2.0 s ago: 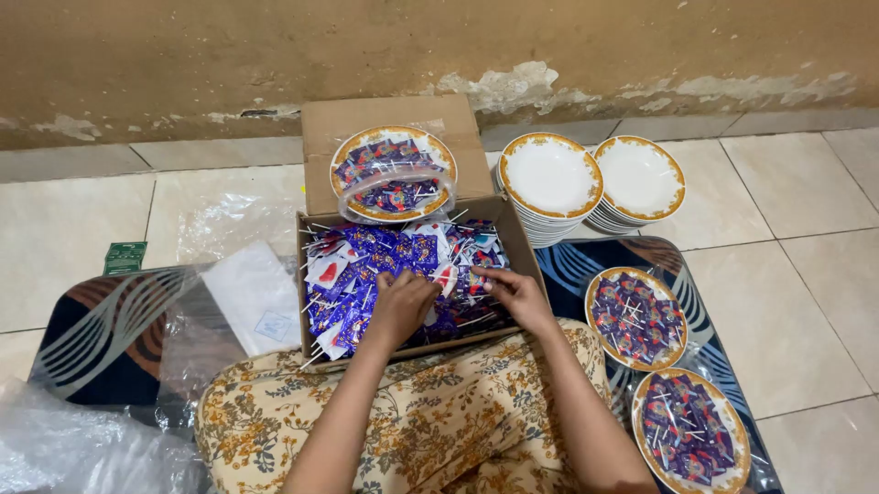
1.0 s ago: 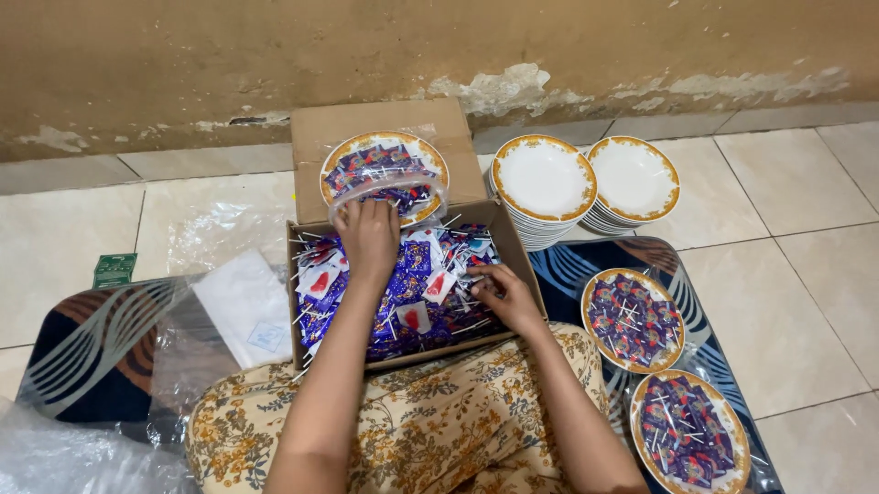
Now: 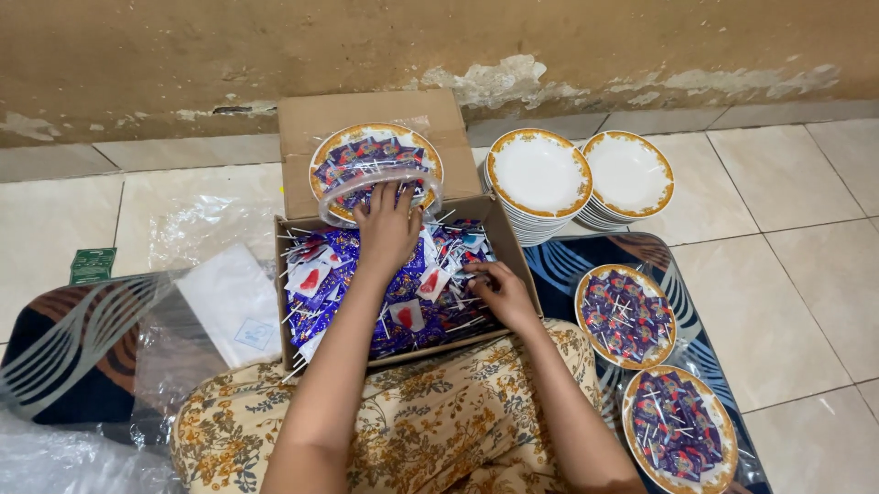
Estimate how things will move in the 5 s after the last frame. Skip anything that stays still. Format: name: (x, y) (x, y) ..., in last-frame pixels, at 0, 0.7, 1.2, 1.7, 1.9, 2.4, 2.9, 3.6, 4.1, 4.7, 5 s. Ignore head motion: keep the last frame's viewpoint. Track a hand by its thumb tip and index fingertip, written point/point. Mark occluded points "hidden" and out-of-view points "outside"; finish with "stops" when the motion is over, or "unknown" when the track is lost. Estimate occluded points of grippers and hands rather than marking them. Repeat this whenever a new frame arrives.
purple-wrapped lollipop: hidden hidden hidden hidden hidden (476, 250) (463, 279) (378, 201) (380, 198) hidden hidden
left hand: (416, 213)/(410, 192) (385, 288)/(386, 275) (386, 288)/(386, 280) (383, 290)/(383, 283) (384, 290)/(383, 283) (385, 288)/(385, 281) (422, 283)/(418, 293) (360, 205)/(363, 217) (409, 224)/(403, 210) (397, 267)/(398, 240) (385, 283)/(385, 266)
right hand: (467, 285)/(466, 268) (474, 285)/(477, 279) (490, 254)/(482, 249) (478, 279)/(471, 265) (473, 285)/(472, 277) (484, 249)/(488, 241) (480, 275)/(478, 268) (468, 275)/(466, 261) (464, 275)/(461, 264) (470, 293)/(465, 280) (481, 297)/(474, 290)

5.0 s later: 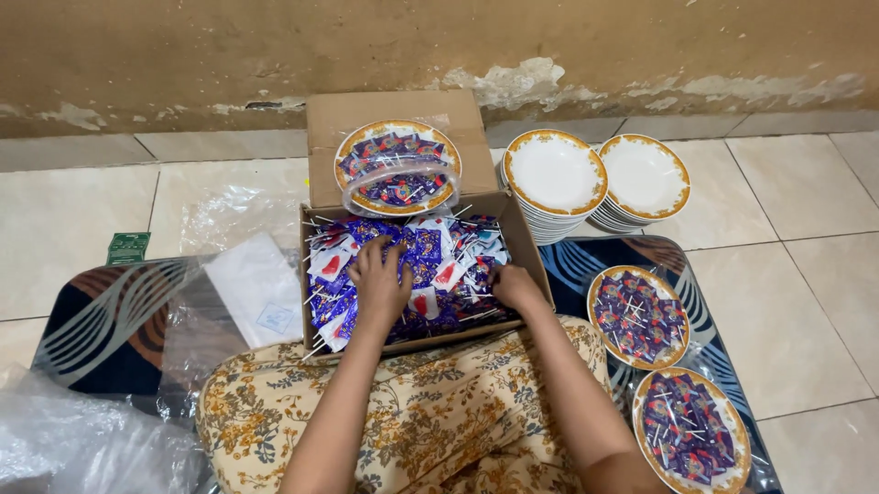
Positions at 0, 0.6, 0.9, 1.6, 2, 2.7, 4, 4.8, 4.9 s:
purple-wrapped lollipop: hidden (514, 251) (482, 264) (407, 209) (389, 192) (390, 188) hidden hidden hidden
purple-wrapped lollipop: hidden hidden hidden hidden hidden hidden (490, 286) (464, 273) (464, 271)
left hand: (404, 267)/(405, 251) (415, 265)/(419, 258) (451, 276)/(454, 275) (385, 233)/(386, 230) (381, 216)/(379, 211) (413, 224)/(406, 206) (408, 284)/(411, 270) (429, 286)/(427, 285) (428, 284)/(425, 284)
right hand: (496, 288)/(489, 282) (521, 246)/(521, 227) (496, 260)/(499, 244) (501, 267)/(502, 256) (492, 277)/(495, 264) (485, 281)/(485, 270) (499, 293)/(497, 286) (475, 272)/(483, 271) (476, 271)/(483, 269)

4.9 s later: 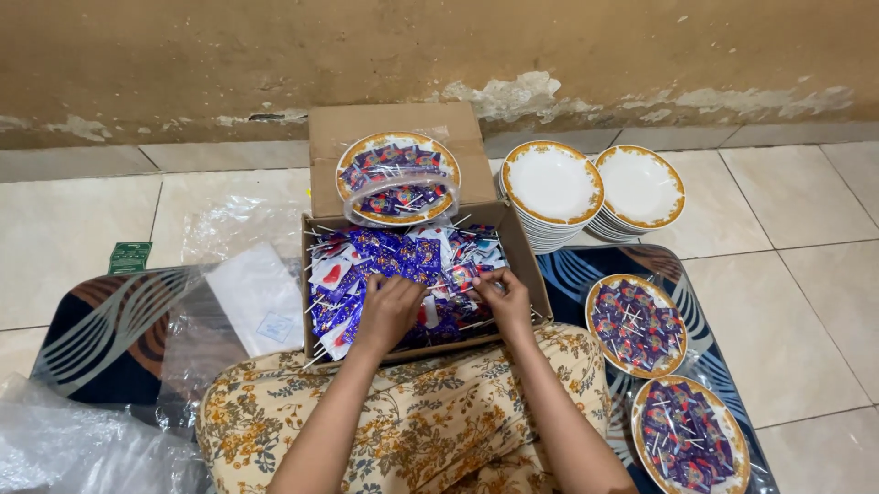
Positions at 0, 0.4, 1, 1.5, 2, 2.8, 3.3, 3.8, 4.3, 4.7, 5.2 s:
purple-wrapped lollipop: (461, 280) (403, 201) (397, 198) hidden hidden hidden hidden hidden hidden hidden hidden
purple-wrapped lollipop: hidden hidden hidden hidden (489, 290) (463, 277) (407, 201) (400, 197) hidden hidden hidden
left hand: (425, 293)/(423, 292) (387, 216)/(383, 216) (423, 219)/(409, 196) (409, 288)/(405, 279) (407, 293)/(405, 286) (420, 286)/(419, 286) (396, 215)/(391, 202) (416, 231)/(412, 209) (339, 208)/(348, 200) (350, 222)/(349, 204) (360, 228)/(356, 222)
right hand: (473, 280)/(480, 277) (467, 283)/(469, 278) (460, 287)/(461, 282) (493, 303)/(490, 294) (497, 295)/(494, 289) (476, 277)/(478, 270) (474, 278)/(473, 273) (469, 279)/(469, 273) (475, 213)/(471, 199) (459, 195)/(458, 184) (446, 203)/(453, 191)

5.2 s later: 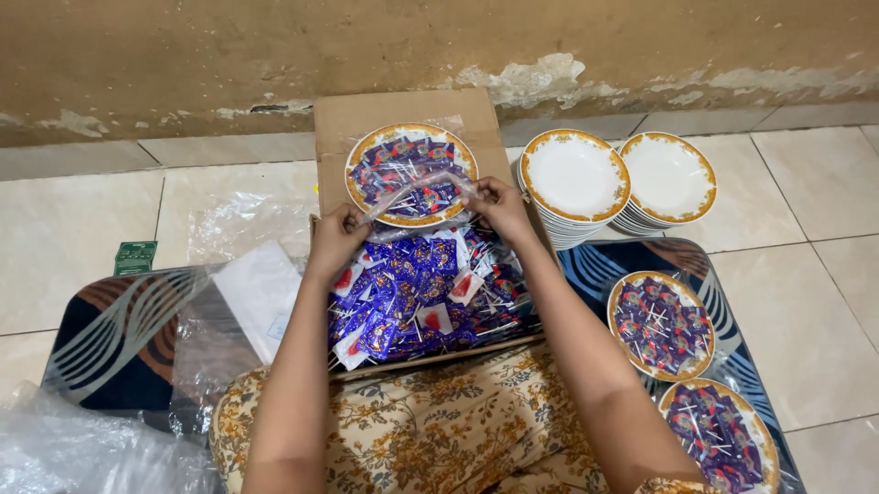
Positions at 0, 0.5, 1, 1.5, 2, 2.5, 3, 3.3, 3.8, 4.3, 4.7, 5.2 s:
clear plastic bag: (415, 193) (413, 197) (414, 199) (412, 199) (414, 202) (418, 204) (416, 206) (414, 209) (416, 214) stops
left hand: (371, 228)/(365, 222) (350, 235)/(343, 225) (340, 225)/(351, 218) (352, 223)/(355, 215) (353, 217)/(363, 218) (359, 228)/(359, 222) (356, 244)/(350, 250) (357, 254)/(350, 240) (354, 265)/(357, 248) (371, 264)/(369, 244) (388, 256)/(373, 252) (357, 266)/(357, 274)
right hand: (461, 202)/(469, 188) (482, 213)/(484, 203) (490, 202)/(478, 197) (474, 232)/(471, 212) (465, 229)/(471, 223) (471, 239)/(477, 219) (491, 218)/(492, 212) (485, 229)/(487, 210) (500, 218)/(490, 208) (489, 223)/(482, 208) (473, 228)/(478, 217) (498, 229)/(498, 224)

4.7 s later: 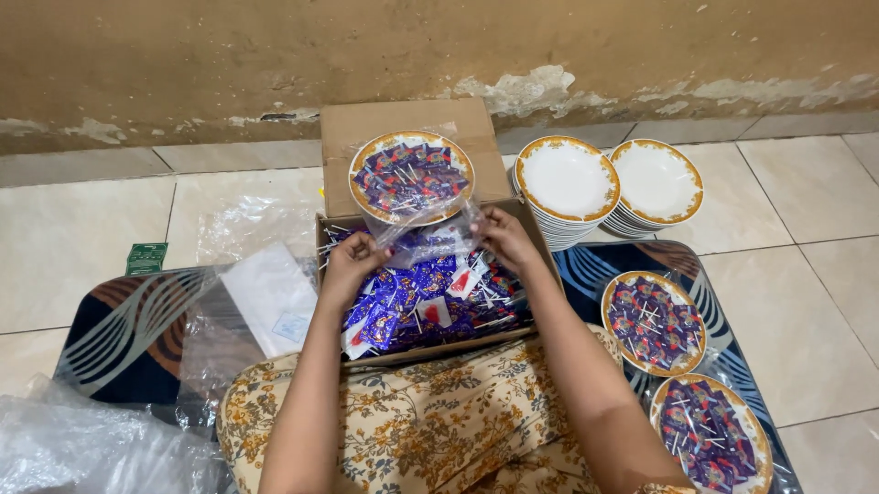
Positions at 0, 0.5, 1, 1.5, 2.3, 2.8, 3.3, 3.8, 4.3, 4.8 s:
gold-rimmed plate of lollipops: (412, 178) (412, 178) (412, 178) (412, 178) (412, 178) (412, 178) (412, 178) (412, 178) (414, 182) (440, 200)
clear plastic bag: (419, 214) (418, 215) (419, 223) (419, 225) (426, 228) (426, 234) (424, 235) (424, 228) (423, 235) (440, 257)
left hand: (391, 253)/(377, 249) (362, 261)/(362, 268) (373, 287)/(370, 266) (374, 291)/(376, 278) (382, 297)/(378, 294) (382, 319)/(383, 313) (380, 324)/(377, 314) (382, 280)/(367, 262) (358, 187)/(364, 203) (383, 199)/(401, 211)
right hand: (472, 227)/(476, 217) (495, 228)/(495, 223) (502, 256)/(508, 241) (488, 256)/(485, 244) (517, 252)/(521, 248) (507, 282)/(516, 275) (501, 285)/(496, 271) (509, 269)/(505, 258) (486, 249)/(488, 258) (480, 283)/(487, 283)

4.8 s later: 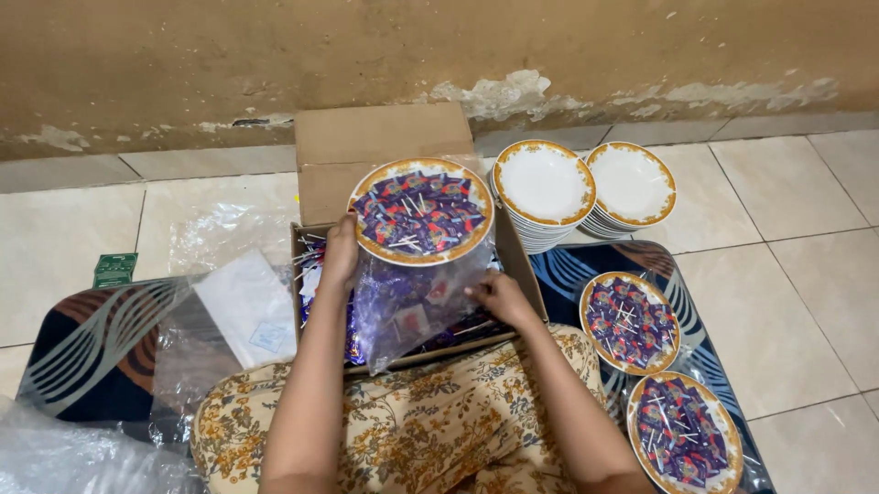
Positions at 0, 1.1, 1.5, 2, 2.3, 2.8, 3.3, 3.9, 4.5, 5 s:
gold-rimmed plate of lollipops: (420, 211) (528, 262) (590, 265) (664, 258) (659, 256) (652, 257) (621, 265) (643, 274) stops
clear plastic bag: (422, 268) (511, 286) (569, 275) (660, 253) (671, 249) (658, 253) (624, 262) (646, 269) stops
empty gold-rimmed white plate: (544, 184) (544, 184) (544, 184) (544, 184) (544, 184) (544, 184) (544, 184) (544, 184) (559, 154) (555, 153)
left hand: (362, 211)/(381, 222) (479, 341)/(462, 278) (476, 247)/(477, 247) (571, 230)/(571, 234) (599, 228)/(597, 224) (596, 225)/(597, 221) (575, 248)/(580, 234) (583, 204)/(589, 191) (505, 166)/(498, 151) (507, 166)/(498, 156)
right hand: (463, 293)/(469, 292) (586, 266)/(575, 266) (644, 280)/(622, 277) (705, 288)/(686, 285) (697, 285)/(693, 283) (679, 291)/(682, 290) (643, 305)/(649, 299) (648, 270)/(674, 259) (567, 184)/(586, 184) (561, 192)/(587, 190)

